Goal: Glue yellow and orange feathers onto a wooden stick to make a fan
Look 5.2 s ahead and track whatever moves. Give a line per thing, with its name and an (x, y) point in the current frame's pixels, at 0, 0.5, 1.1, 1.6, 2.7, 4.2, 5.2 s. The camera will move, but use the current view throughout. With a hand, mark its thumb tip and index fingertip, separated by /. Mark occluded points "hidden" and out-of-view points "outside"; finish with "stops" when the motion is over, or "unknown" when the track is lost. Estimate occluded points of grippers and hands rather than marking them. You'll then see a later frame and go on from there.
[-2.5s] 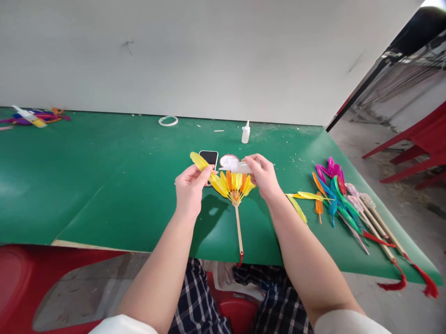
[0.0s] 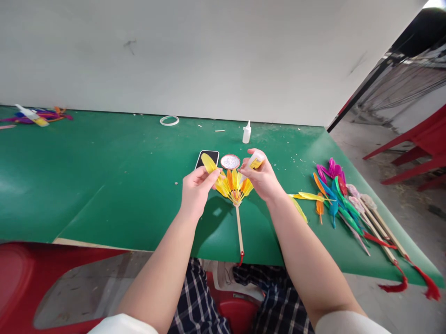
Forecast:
yellow feather: (210, 165) (210, 165) (209, 165) (207, 164) (208, 164) (216, 170) (249, 224)
large white glue bottle: (254, 163) (256, 168) (243, 177) (242, 175) (238, 175) (259, 170) (272, 166)
left hand: (220, 170)/(220, 170) (219, 171)/(220, 169) (219, 170)/(219, 170) (216, 169)/(217, 167) (218, 170)/(218, 168) (225, 176)/(224, 174) (249, 220)/(258, 215)
right hand: (243, 170)/(249, 153) (240, 167)/(249, 171) (240, 173)/(241, 176) (234, 173)/(239, 177) (230, 172)/(227, 164) (260, 152)/(245, 162) (302, 150)/(267, 165)

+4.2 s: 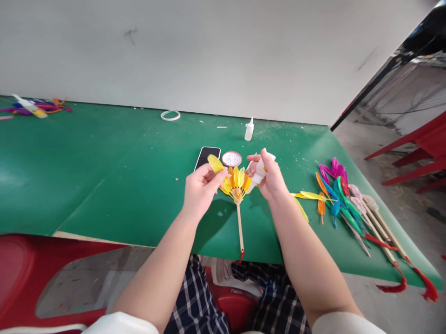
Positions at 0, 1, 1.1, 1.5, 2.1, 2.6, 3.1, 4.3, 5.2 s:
yellow feather: (218, 167) (251, 223) stops
large white glue bottle: (262, 168) (276, 164) stops
left hand: (227, 173)/(227, 171) (250, 219)/(261, 213) stops
right hand: (264, 150)/(248, 160) (307, 148)/(271, 163) (306, 148)/(270, 163) (305, 149)/(269, 163) (302, 148)/(269, 162) stops

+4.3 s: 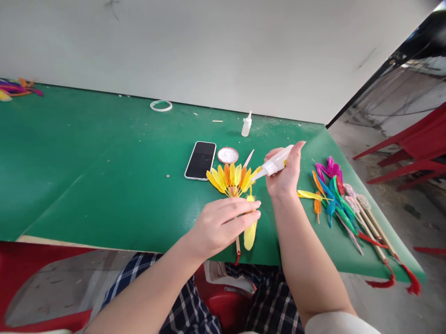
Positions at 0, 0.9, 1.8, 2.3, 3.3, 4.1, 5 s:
large white glue bottle: (277, 162) (278, 162) (278, 161) (277, 163) (280, 164) (280, 164) (292, 155)
right hand: (308, 145)/(271, 158) (307, 144)/(272, 159) (304, 142)/(272, 158) (304, 142)/(271, 162) (310, 145)/(273, 161) (304, 147)/(273, 162) (323, 141)/(291, 148)

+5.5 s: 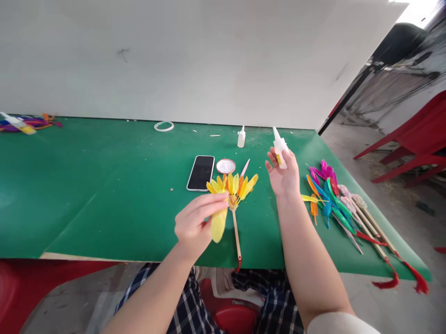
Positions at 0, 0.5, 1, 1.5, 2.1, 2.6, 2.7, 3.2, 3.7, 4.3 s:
yellow feather: (220, 219) (192, 180) (198, 180) (190, 178) (187, 176) (188, 172) (189, 172) (203, 174) stops
large white glue bottle: (281, 151) (276, 163) (275, 169) stops
feather fan with wooden handle and red tassel: (233, 199) (233, 199) (233, 199) (233, 199) (236, 199) (244, 189) (246, 187) (231, 161) (228, 166) (228, 168)
left hand: (223, 208)/(229, 204) (200, 179)/(199, 176) (205, 181)/(204, 177) (198, 178)/(198, 174) (192, 173)/(191, 171) (190, 170)/(189, 165) (190, 171)/(190, 165) (207, 174)/(205, 169) stops
right hand: (284, 150)/(282, 149) (271, 164)/(279, 158) (268, 172)/(273, 161) (236, 192)/(250, 200) (232, 212)/(243, 212) (242, 201)/(244, 207) (242, 197)/(244, 202) (231, 175)/(234, 169) (231, 183)/(230, 177) (226, 179)/(226, 180)

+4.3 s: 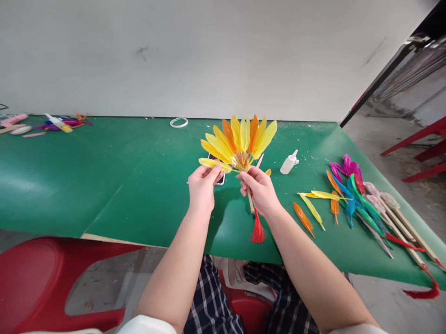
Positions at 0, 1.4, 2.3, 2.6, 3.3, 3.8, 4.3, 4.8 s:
left hand: (221, 165)/(219, 161) (218, 162)/(219, 161) (232, 169)/(230, 170) stops

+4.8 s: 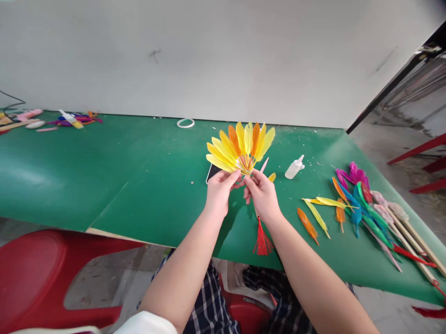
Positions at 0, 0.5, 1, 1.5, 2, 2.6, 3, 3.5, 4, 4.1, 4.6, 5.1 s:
left hand: (241, 171)/(239, 172) (242, 173)/(239, 174) (242, 173)/(239, 174) (243, 172)/(241, 173) (239, 170)/(241, 173) (217, 162)/(220, 165) (221, 164)/(226, 166) (224, 164)/(228, 168) (226, 164)/(227, 165) (226, 164)/(227, 166) (230, 166)/(228, 166) (233, 167)/(230, 167)
right hand: (245, 177)/(242, 170) (246, 176)/(241, 177) (246, 176)/(241, 177) (247, 175)/(242, 175) (247, 175)/(244, 172) (246, 176)/(244, 178) (246, 176)/(245, 183) (245, 177)/(244, 185) (244, 177)/(245, 187) (244, 177)/(245, 188) (244, 176)/(242, 187) (241, 178)/(241, 185)

